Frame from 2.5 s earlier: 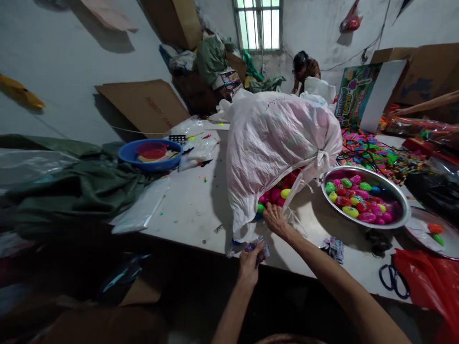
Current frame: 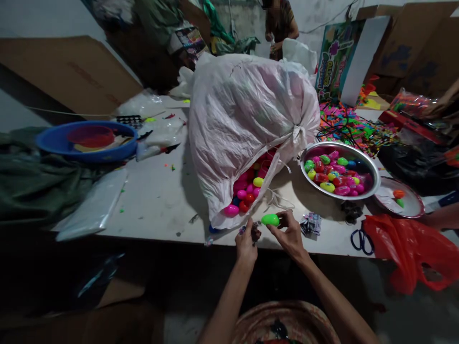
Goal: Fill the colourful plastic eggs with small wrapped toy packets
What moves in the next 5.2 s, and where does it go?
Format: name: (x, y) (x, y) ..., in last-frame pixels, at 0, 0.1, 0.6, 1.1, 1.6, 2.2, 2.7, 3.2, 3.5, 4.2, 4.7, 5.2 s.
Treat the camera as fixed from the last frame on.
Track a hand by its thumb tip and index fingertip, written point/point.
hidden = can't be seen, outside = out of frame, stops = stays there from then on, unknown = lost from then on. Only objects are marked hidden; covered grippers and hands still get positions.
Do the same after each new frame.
bunch of printed plastic wrappers: (250, 230) (250, 230) (250, 232) (251, 232) (252, 231) (253, 230) (258, 231) (264, 233) (268, 233) (247, 237) (222, 238) (249, 222)
green plastic egg: (270, 220) (271, 221) (271, 225) (273, 227) (281, 223) (277, 226) (274, 226) (277, 222) (278, 220) (348, 174) hidden hidden
pink plastic egg: (231, 210) (231, 210) (231, 210) (231, 210) (231, 210) (231, 210) (231, 210) (231, 210) (231, 210) (231, 210) (247, 215) (266, 221)
left hand: (253, 218)/(252, 224) (253, 218)/(252, 224) (253, 219)/(252, 225) (255, 222)/(254, 224) (259, 225)/(256, 228) (259, 223)/(260, 230) (269, 226)/(267, 218) (275, 224)/(272, 219) (280, 226)/(276, 226) (253, 228)/(251, 224) (234, 232)/(226, 230) (261, 221)/(257, 215)
right hand: (270, 225)/(276, 218) (270, 226)/(276, 218) (271, 230)/(277, 224) (272, 232)/(279, 225) (279, 226)/(285, 222) (276, 231)/(281, 223) (278, 229)/(280, 226) (279, 232)/(284, 225) (283, 231)/(284, 226) (337, 176)/(349, 166) (228, 216)/(226, 215) (269, 221)/(272, 216)

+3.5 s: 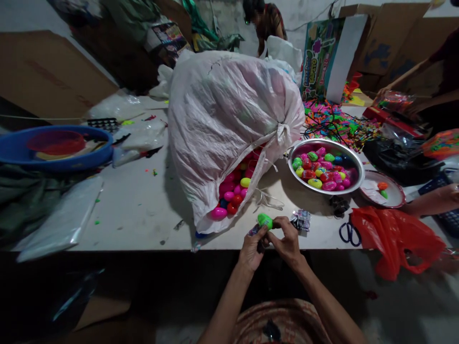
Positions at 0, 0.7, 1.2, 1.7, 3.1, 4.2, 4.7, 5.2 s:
bunch of printed plastic wrappers: (256, 234) (236, 240) (210, 243) (237, 225) (243, 233) (255, 233) (257, 233) (261, 231)
green plastic egg: (265, 221) (333, 170) hidden hidden hidden hidden hidden hidden
pink plastic egg: (218, 212) (218, 212) (234, 217) (253, 222) (262, 224) (266, 223) (265, 220) (288, 200)
left hand: (268, 226)/(265, 227) (241, 231)/(240, 227) (222, 236)/(214, 235) (249, 222)/(245, 216) (249, 221)/(250, 232) (264, 222)/(262, 226) (268, 223)/(265, 226) (268, 222)/(269, 220)
right hand: (271, 231)/(272, 226) (323, 173)/(334, 162) (216, 220)/(214, 219) (256, 222)/(260, 217) (263, 229)/(267, 221) (266, 234)/(272, 216) (267, 229)/(270, 222) (290, 206)/(293, 190)

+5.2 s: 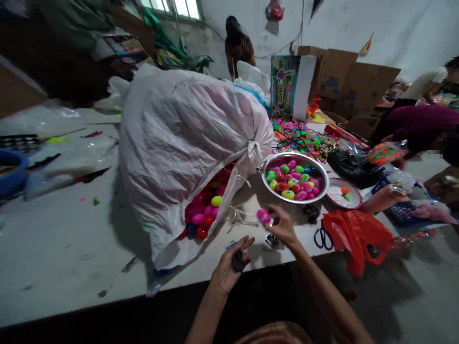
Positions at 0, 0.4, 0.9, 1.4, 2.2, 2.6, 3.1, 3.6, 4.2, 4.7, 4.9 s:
bunch of printed plastic wrappers: (236, 255) (213, 262) (190, 264) (213, 260) (210, 262) (212, 259) (218, 256) (226, 255) (234, 252) (213, 261) (201, 267)
pink plastic egg: (263, 217) (281, 189) hidden hidden hidden hidden hidden hidden hidden hidden hidden
yellow plastic egg: (217, 201) (217, 201) (224, 218) (233, 239) (234, 245) (237, 245) (237, 247) (238, 244) (245, 241) (305, 182) (311, 178)
left hand: (244, 244)/(245, 241) (220, 249)/(219, 247) (206, 254)/(203, 255) (230, 254)/(224, 255) (216, 247)/(217, 255) (220, 247)/(220, 255) (229, 248)/(229, 249) (237, 246)/(237, 246) (247, 247)/(245, 250) (221, 251)/(220, 245) (209, 255)/(208, 256)
right hand: (265, 222)/(267, 205) (273, 193)/(275, 184) (219, 207)/(213, 201) (231, 244)/(234, 237) (237, 249)/(240, 239) (240, 250)/(244, 240) (240, 252)/(243, 244) (241, 255)/(248, 240) (247, 253)/(249, 227) (299, 181)/(309, 168) (238, 208)/(238, 201)

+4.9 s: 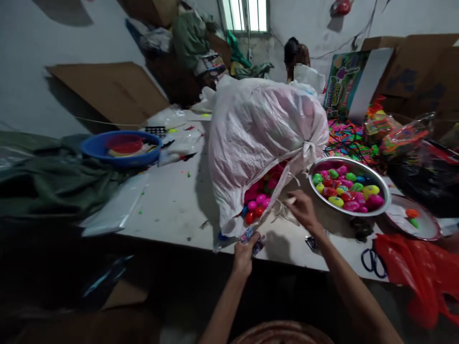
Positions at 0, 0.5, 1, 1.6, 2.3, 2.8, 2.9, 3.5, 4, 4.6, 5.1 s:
bunch of printed plastic wrappers: (252, 240) (235, 238) (253, 237) (258, 237) (274, 234) (275, 232) (274, 232) (281, 240) (280, 240) (234, 241) (249, 238)
red plastic egg: (259, 211) (262, 219) (267, 230) (282, 234) (287, 233) (293, 229) (290, 230) (289, 229) (334, 205) hidden hidden
red plastic egg: (250, 218) (250, 218) (250, 218) (250, 218) (250, 218) (250, 218) (250, 218) (250, 218) (250, 218) (256, 225) (263, 232)
left hand: (259, 233)/(257, 233) (244, 238)/(243, 236) (265, 237)/(261, 240) (266, 230)/(264, 235) (286, 229)/(284, 228) (287, 229)/(283, 225) (287, 229)/(284, 226) (293, 234)/(290, 234) (286, 232)/(287, 228) (248, 239)/(244, 239) (265, 239)/(259, 239)
right hand: (287, 199)/(287, 193) (260, 218)/(255, 209) (271, 232)/(269, 227) (282, 239)/(283, 233) (292, 222)/(289, 223) (294, 234)/(292, 226) (289, 236)/(293, 226) (294, 238)/(295, 230) (330, 210)/(336, 195) (247, 219)/(242, 219) (264, 239)/(264, 229)

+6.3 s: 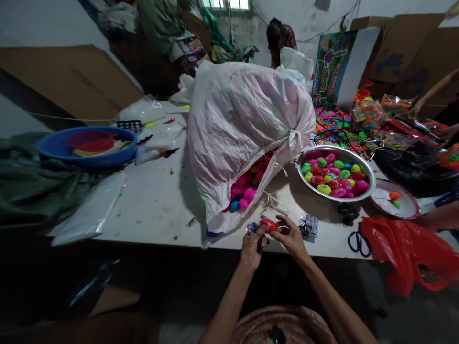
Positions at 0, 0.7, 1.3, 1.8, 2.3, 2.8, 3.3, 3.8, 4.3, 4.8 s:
bunch of printed plastic wrappers: (253, 229) (266, 230) (234, 235) (222, 237) (245, 231) (248, 232) (252, 230) (253, 228) (260, 228) (270, 225)
red plastic egg: (269, 226) (292, 212) hidden hidden hidden hidden hidden hidden hidden hidden
pink plastic egg: (250, 194) (250, 194) (250, 194) (246, 210) (270, 220) (270, 225) (275, 219) (272, 225) (271, 224) (282, 221)
left hand: (265, 226)/(265, 228) (277, 224)/(276, 221) (242, 227)/(240, 231) (236, 233)/(232, 235) (255, 227)/(253, 230) (255, 225)/(256, 231) (258, 225)/(260, 232) (266, 224)/(266, 224) (275, 227)/(273, 229) (281, 223)/(281, 224)
right hand: (271, 233)/(275, 218) (294, 217)/(295, 206) (249, 202)/(248, 198) (242, 213)/(243, 204) (270, 220)/(272, 216) (270, 227)/(274, 218) (275, 224)/(279, 215) (274, 230)/(276, 224) (276, 234)/(280, 216) (281, 236)/(279, 210)

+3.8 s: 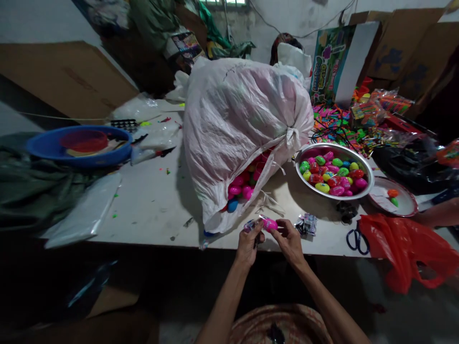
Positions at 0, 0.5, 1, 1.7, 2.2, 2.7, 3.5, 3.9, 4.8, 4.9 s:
bunch of printed plastic wrappers: (251, 227) (258, 228) (268, 224) (224, 234) (236, 230) (235, 232) (245, 229) (249, 227) (254, 226) (255, 226)
pink plastic egg: (270, 225) (269, 223) (280, 220) hidden hidden hidden hidden hidden hidden hidden
pink plastic egg: (247, 192) (247, 192) (247, 192) (247, 210) (247, 225) (262, 221) (259, 223) (261, 223) (266, 226) (266, 225)
left hand: (263, 223)/(264, 223) (273, 226)/(271, 228) (279, 222)/(279, 223) (235, 225)/(232, 227) (251, 228)/(246, 228) (242, 225)/(240, 232) (255, 222)/(254, 221) (261, 223)/(258, 225) (267, 230)/(264, 230) (266, 227)/(265, 228)
right hand: (272, 229)/(274, 223) (274, 233)/(278, 215) (280, 235)/(276, 209) (243, 197)/(240, 194) (251, 227)/(245, 219) (266, 222)/(265, 216) (263, 230)/(264, 224) (263, 232)/(267, 225) (268, 235)/(267, 216) (270, 231)/(269, 216)

